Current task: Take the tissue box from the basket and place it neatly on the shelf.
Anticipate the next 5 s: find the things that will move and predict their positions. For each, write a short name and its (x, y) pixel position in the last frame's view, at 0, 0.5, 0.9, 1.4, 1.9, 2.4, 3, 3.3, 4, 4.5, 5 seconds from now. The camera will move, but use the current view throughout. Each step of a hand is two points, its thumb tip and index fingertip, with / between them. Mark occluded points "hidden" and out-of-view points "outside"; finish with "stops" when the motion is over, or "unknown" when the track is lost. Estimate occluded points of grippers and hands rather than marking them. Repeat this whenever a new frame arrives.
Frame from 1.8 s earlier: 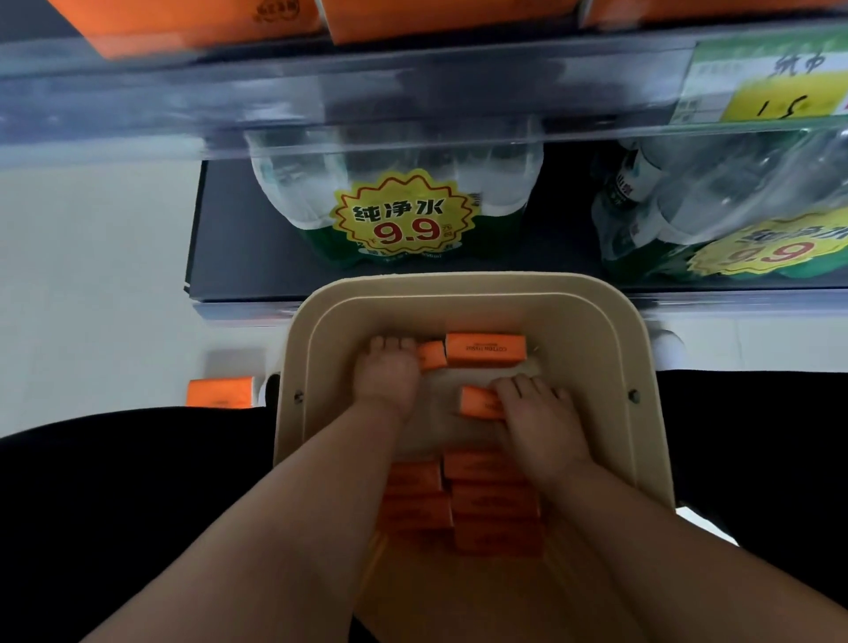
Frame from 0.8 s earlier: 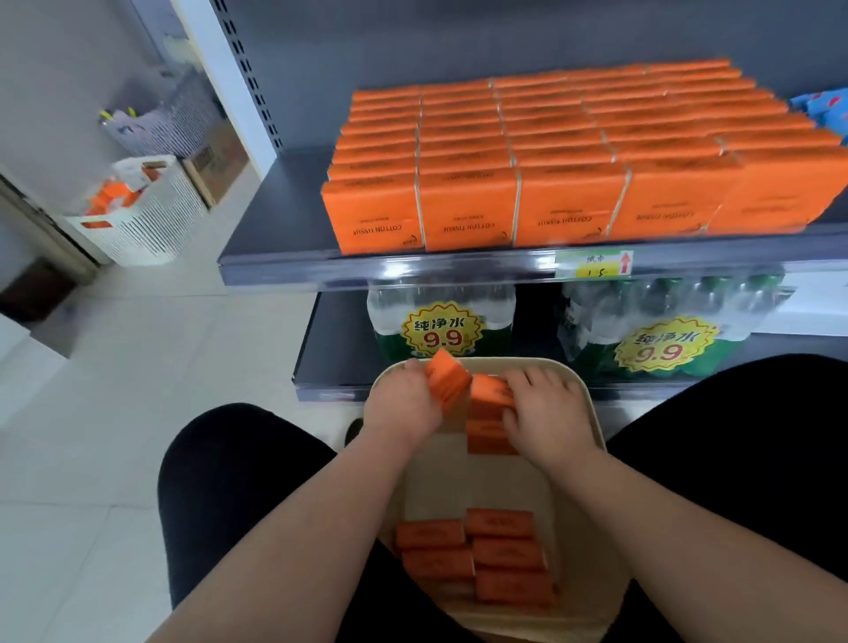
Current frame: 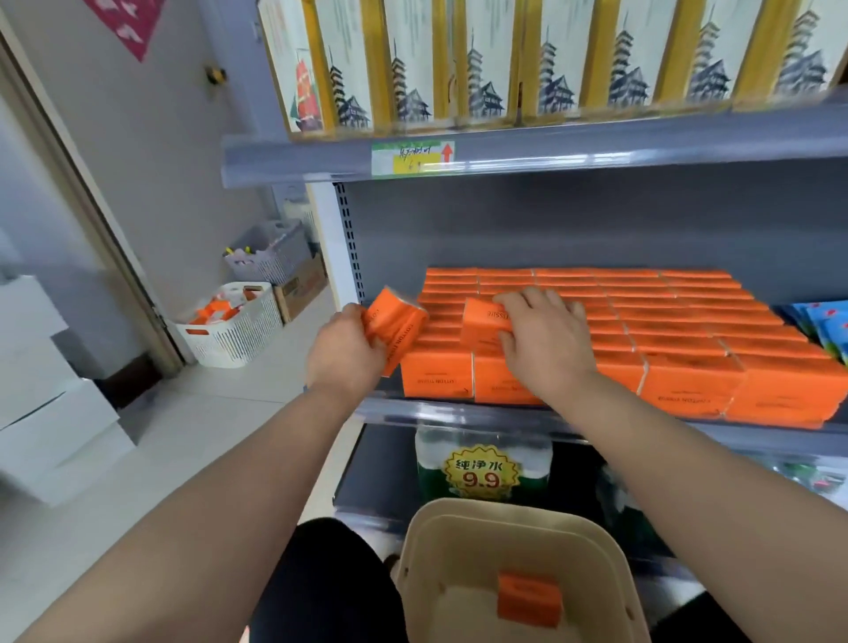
orange tissue pack: (387, 327) (380, 308) (405, 288) (419, 272) stops
orange tissue pack: (496, 325) (467, 278) (483, 264) (438, 251) (390, 290) (401, 293) (412, 293) stops
left hand: (372, 333)/(365, 317) (360, 310)/(361, 297) (386, 283)/(393, 270) (368, 276)/(368, 256) (369, 300)/(376, 290) (384, 300)/(387, 281) (396, 302)/(400, 279) (407, 301)/(406, 282) (430, 275)/(447, 296) (438, 274)/(454, 294) (420, 296)/(439, 320)
right hand: (505, 330)/(497, 294) (478, 272)/(465, 249) (491, 259)/(473, 233) (443, 244)/(436, 223) (396, 283)/(385, 270) (428, 280)/(437, 264) (442, 282)/(451, 268) (450, 282)/(457, 268) (449, 299)/(457, 281) (462, 299)/(469, 281) (459, 329)/(468, 307)

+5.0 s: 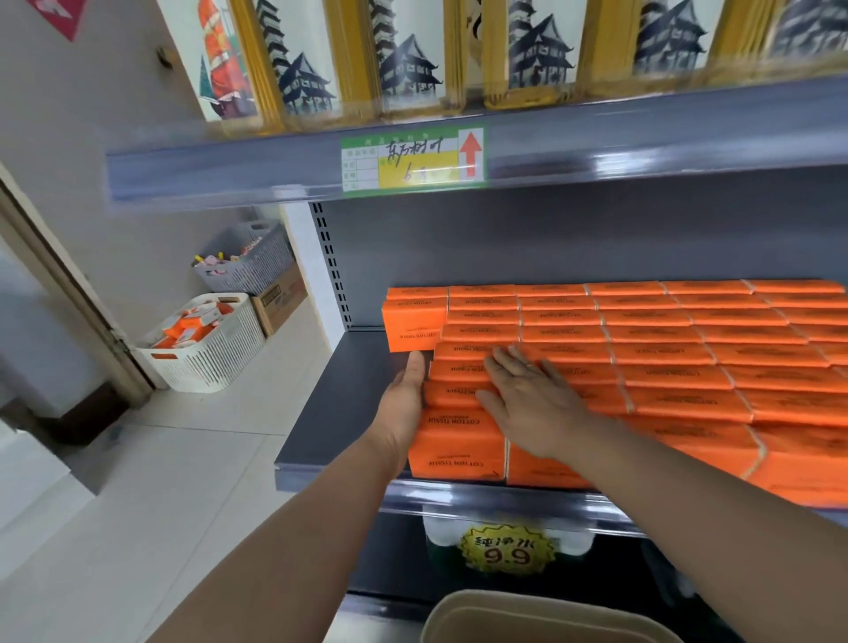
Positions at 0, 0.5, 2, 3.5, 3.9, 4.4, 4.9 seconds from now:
orange tissue pack: hidden hidden outside outside outside (490, 482) (376, 393)
orange tissue pack: hidden hidden outside outside outside (659, 517) (514, 352)
left hand: (422, 342)/(447, 367) (420, 346)/(431, 354) outside outside outside (463, 487)/(441, 440) (349, 390)/(344, 371)
right hand: (478, 386)/(485, 349) (493, 384)/(497, 350) outside outside outside (694, 521)/(655, 425) (542, 370)/(511, 308)

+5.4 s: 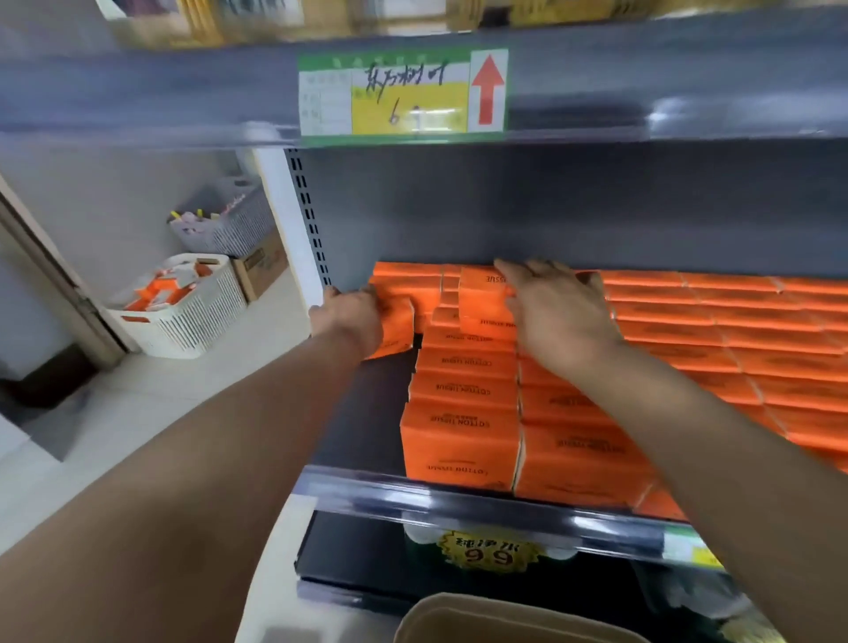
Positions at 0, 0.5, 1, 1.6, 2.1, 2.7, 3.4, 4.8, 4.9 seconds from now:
orange tissue pack: (384, 327) (400, 317) (399, 310) (397, 301) stops
orange tissue pack: (497, 304) (493, 297) (351, 319) (392, 336) stops
left hand: (356, 317)/(369, 295) (363, 312)/(384, 273) (317, 322)/(327, 304) (368, 334)/(360, 344) (346, 363)/(331, 342) outside/(499, 625) outside outside outside
right hand: (519, 293)/(500, 249) (507, 295)/(490, 253) (358, 309)/(339, 285) (444, 323)/(432, 305) (455, 379)/(440, 348) outside outside outside outside

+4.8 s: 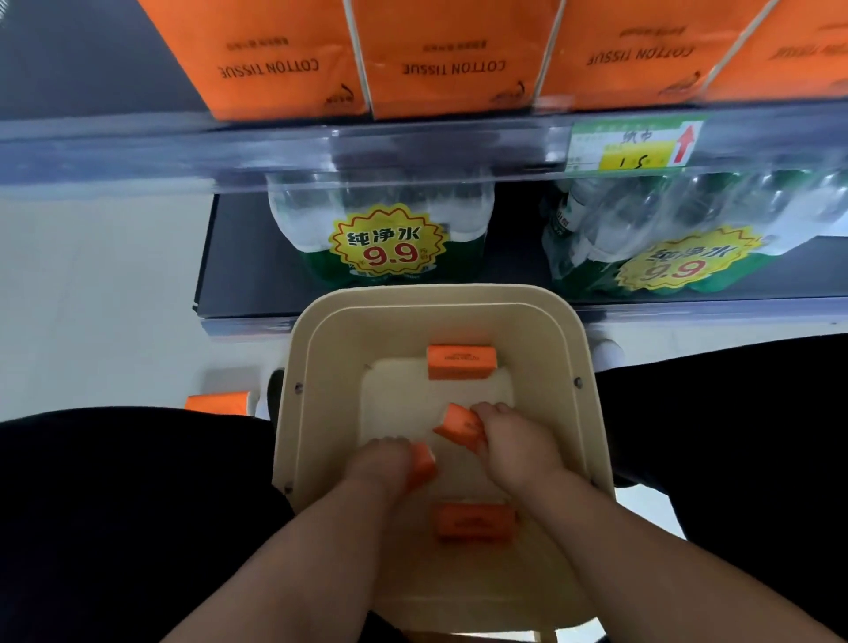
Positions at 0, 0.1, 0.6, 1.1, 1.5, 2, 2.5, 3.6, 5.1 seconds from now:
orange tissue pack: (412, 464) (407, 432) (357, 372) hidden outside outside outside stops
orange tissue pack: (469, 428) (467, 422) (472, 384) hidden outside outside outside outside hidden
left hand: (417, 468)/(403, 451) (406, 442)/(393, 424) (368, 366)/(336, 344) outside outside outside outside outside (397, 438)/(402, 417)
right hand: (479, 430)/(470, 406) (480, 422)/(470, 399) (492, 372)/(478, 317) unknown

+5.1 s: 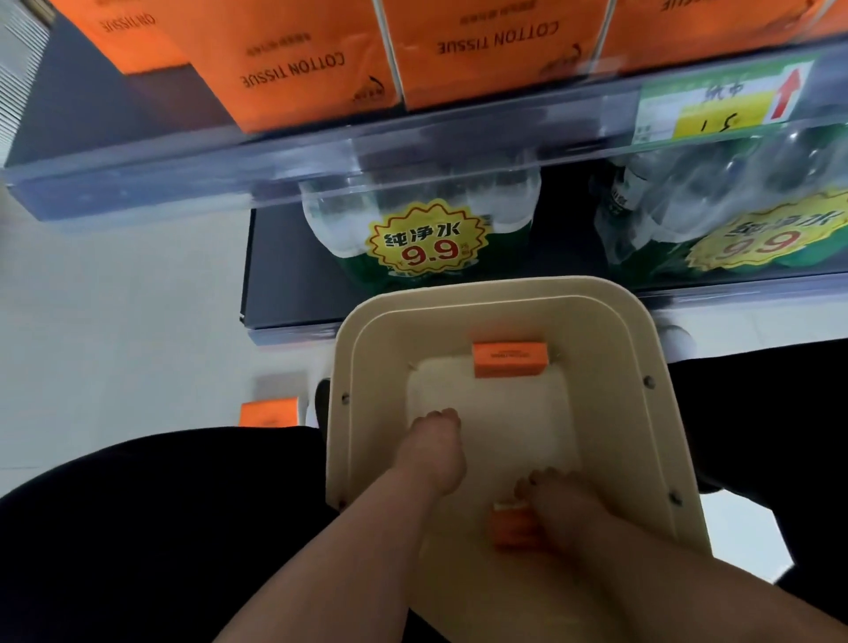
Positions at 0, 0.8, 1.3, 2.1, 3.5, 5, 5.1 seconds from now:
orange tissue pack: (510, 358) (516, 356) (504, 385) (404, 358) (135, 20) outside outside
orange tissue pack: (527, 528) (523, 430) (526, 436) (512, 386) outside (98, 54) (84, 52)
left hand: (447, 444)/(451, 421) (494, 358)/(505, 339) (482, 366)/(488, 353) (376, 399)/(360, 354) (30, 28)/outside (93, 174)/(3, 80) (68, 160)/outside
right hand: (527, 528)/(518, 497) (542, 424)/(522, 404) (545, 430)/(525, 408) (549, 420)/(512, 360) outside (148, 36)/outside (148, 33)/outside

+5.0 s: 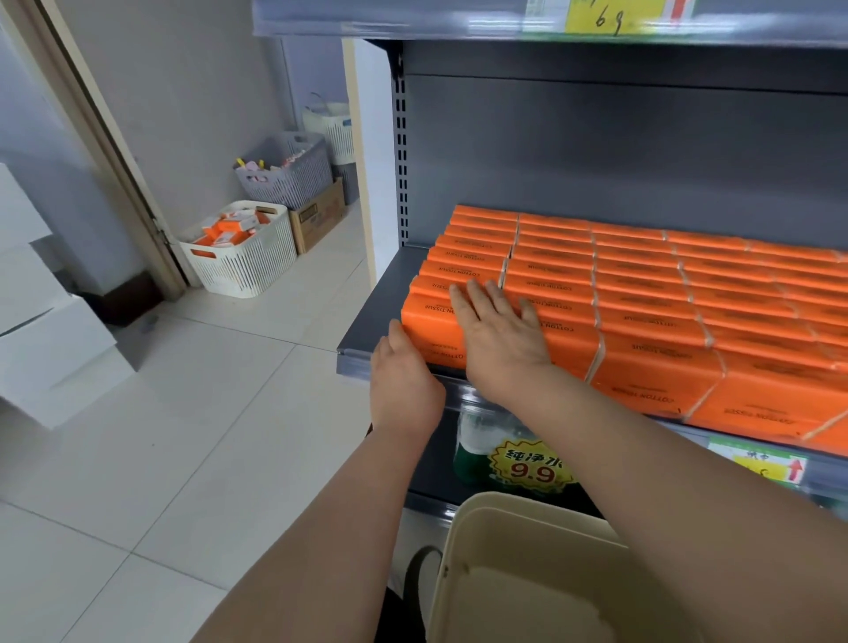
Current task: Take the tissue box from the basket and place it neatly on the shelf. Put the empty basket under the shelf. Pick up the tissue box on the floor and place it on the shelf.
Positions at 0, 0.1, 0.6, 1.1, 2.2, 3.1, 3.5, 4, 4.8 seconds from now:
beige plastic basket: (556, 590) (556, 590) (556, 590) outside outside outside hidden hidden hidden
left hand: (412, 374)/(396, 325) (413, 368)/(387, 314) (491, 522)/(493, 477) (510, 593)/(467, 529) outside (509, 535)/(509, 510) (370, 546)/(370, 511) (308, 536)/(314, 491) (203, 621)/(206, 557)
right hand: (485, 341)/(456, 272) (486, 340)/(468, 280) (612, 560)/(574, 496) outside outside (595, 566)/(591, 498) (456, 512)/(454, 472) (420, 537)/(408, 501) (356, 583)/(341, 540)

